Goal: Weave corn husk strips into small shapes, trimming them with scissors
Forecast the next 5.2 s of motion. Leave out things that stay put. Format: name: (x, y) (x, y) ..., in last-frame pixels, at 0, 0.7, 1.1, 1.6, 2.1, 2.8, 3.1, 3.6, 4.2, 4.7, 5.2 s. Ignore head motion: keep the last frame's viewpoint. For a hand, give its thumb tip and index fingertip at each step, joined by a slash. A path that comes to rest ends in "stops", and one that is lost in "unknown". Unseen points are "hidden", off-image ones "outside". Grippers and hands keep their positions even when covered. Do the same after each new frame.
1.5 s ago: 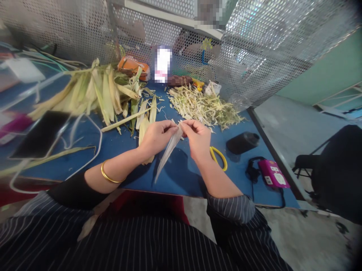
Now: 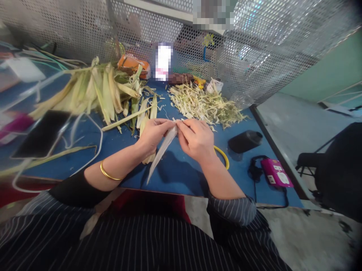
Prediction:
pale corn husk strip: (162, 150) (168, 146) (166, 152) (168, 155) (168, 151) (168, 153) (163, 154) (168, 155) (171, 150) (171, 149) (174, 157)
left hand: (176, 124)/(175, 131) (181, 124)/(182, 132) (179, 125)/(176, 135) (178, 125)/(174, 132) (180, 124)/(179, 132) (181, 126)/(181, 132) (178, 129)/(172, 135) (180, 126)/(176, 134) (180, 126)/(181, 132) (184, 126)/(182, 134) (179, 130)/(177, 135)
right hand: (180, 132)/(175, 121) (184, 124)/(182, 123) (185, 127)/(180, 127) (182, 132)/(177, 130) (182, 126)/(180, 126) (187, 126)/(183, 129) (183, 132)/(179, 132) (184, 131)/(179, 131) (184, 127)/(182, 128) (186, 127)/(184, 128) (184, 132)/(179, 134)

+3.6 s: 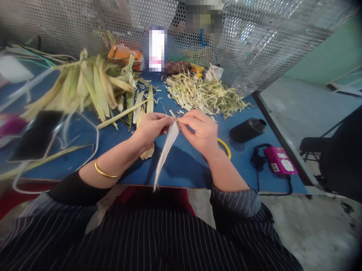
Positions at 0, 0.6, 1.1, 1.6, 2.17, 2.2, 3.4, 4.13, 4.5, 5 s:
pale corn husk strip: (166, 149) (168, 144) (168, 143) (172, 151) (165, 142) (164, 142) (172, 99) (171, 99) (174, 99) (179, 92)
left hand: (176, 118)/(173, 127) (176, 119)/(178, 125) (180, 118)/(179, 126) (176, 122)/(174, 128) (176, 123)/(177, 127) (176, 123)/(177, 127) (178, 118)/(178, 121) (176, 117)/(174, 120) (177, 120)/(176, 123) (178, 119)/(179, 123)
right hand: (181, 124)/(175, 123) (181, 119)/(179, 121) (183, 119)/(181, 120) (181, 124)/(176, 127) (180, 124)/(178, 122) (180, 125)/(178, 122) (180, 121)/(183, 120) (183, 121)/(181, 118) (180, 123)/(178, 123) (182, 122)/(181, 123)

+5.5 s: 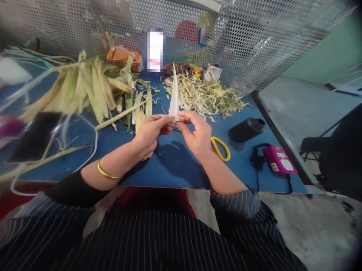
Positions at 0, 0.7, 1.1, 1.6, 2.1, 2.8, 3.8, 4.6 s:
pale corn husk strip: (174, 97) (180, 89) (173, 96) (176, 92) (174, 100) (178, 91) (171, 101) (177, 102)
left hand: (175, 117)/(173, 123) (178, 120)/(177, 123) (176, 119)/(175, 123) (176, 121)/(175, 123) (177, 118)/(177, 123) (178, 121)/(177, 122) (176, 120)/(175, 122) (183, 123)/(180, 123)
right hand: (179, 123)/(177, 118) (180, 122)/(181, 123) (181, 121)/(180, 120) (180, 122)/(181, 123) (182, 121)/(181, 122) (180, 122)/(183, 120) (180, 122)/(179, 125) (181, 122)/(186, 123)

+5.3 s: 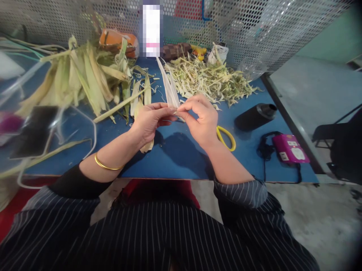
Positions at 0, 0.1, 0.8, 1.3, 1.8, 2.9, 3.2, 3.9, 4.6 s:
pale corn husk strip: (170, 90) (171, 90) (180, 91) (170, 89) (172, 90) (172, 91) (173, 94) (175, 96) (179, 98)
left hand: (177, 109)/(172, 111) (178, 108)/(174, 111) (182, 111)/(180, 113) (176, 109)/(175, 111) (180, 107)/(175, 111) (177, 109)/(175, 112) (180, 109)/(177, 111) (180, 109)/(178, 113) (178, 111)/(175, 112)
right hand: (180, 111)/(179, 113) (181, 110)/(181, 113) (182, 110)/(185, 110) (181, 110)/(181, 112) (180, 111)/(181, 114) (182, 110)/(181, 112) (181, 110)/(182, 114) (186, 102)/(185, 107) (179, 112)/(181, 113)

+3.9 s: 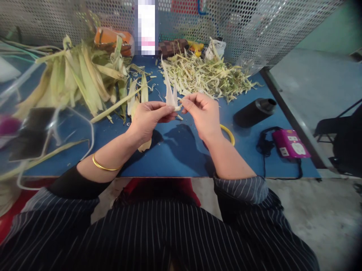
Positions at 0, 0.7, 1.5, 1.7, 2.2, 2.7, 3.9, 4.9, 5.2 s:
pale corn husk strip: (171, 93) (175, 95) (180, 98) (183, 99) (186, 102) (177, 90) (178, 93) (165, 100) (167, 101)
red and yellow scissors: (226, 134) (226, 134) (226, 134) (226, 134) (226, 134) (210, 127) (189, 128) (211, 118) (206, 125)
left hand: (176, 106)/(175, 111) (174, 109)/(171, 110) (172, 104)/(171, 110) (174, 106)/(174, 110) (173, 107)/(173, 108) (168, 101)/(168, 105) (169, 101)/(171, 104) (167, 98)/(169, 103) (172, 100)/(170, 106)
right hand: (182, 99)/(182, 104) (175, 110)/(177, 111) (175, 107)/(176, 111) (176, 105)/(177, 107) (178, 104)/(175, 105) (214, 138)/(215, 123) (185, 137)/(187, 122) (212, 117)/(202, 113) (198, 135)/(202, 119)

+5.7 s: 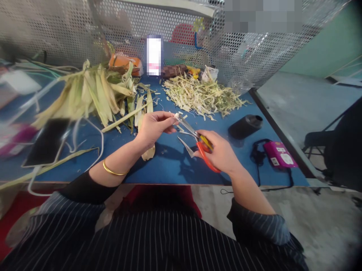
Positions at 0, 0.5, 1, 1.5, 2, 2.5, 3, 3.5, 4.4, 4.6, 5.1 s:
pale corn husk strip: (176, 117) (177, 124) (158, 102) (161, 109) (168, 113) (173, 118) (175, 121) (176, 122) hidden hidden (179, 118)
red and yellow scissors: (199, 142) (200, 143) (197, 154) (213, 155) (213, 126) (219, 134) stops
cross-shaped woven husk piece: (179, 123) (179, 123) (179, 123) (179, 123) (179, 123) (179, 123) (179, 123) (179, 123) (180, 118) (181, 114) (176, 117)
left hand: (177, 118)/(178, 119) (179, 123)/(179, 125) (161, 100)/(161, 103) (165, 107)/(165, 109) (168, 111)/(168, 112) (175, 116)/(173, 116) (175, 118)/(174, 120) (176, 120)/(175, 121) (174, 121)/(172, 122) (176, 118)/(177, 123) (174, 116)/(175, 119)
right hand: (192, 154)/(196, 134) (195, 152)/(195, 138) (190, 160)/(191, 150) (209, 159)/(212, 153) (211, 129)/(216, 125) (175, 123)/(177, 120) (178, 121)/(179, 122) (176, 122)/(178, 123) (185, 117)/(186, 117) (188, 114)/(189, 114) (183, 118)/(183, 119)

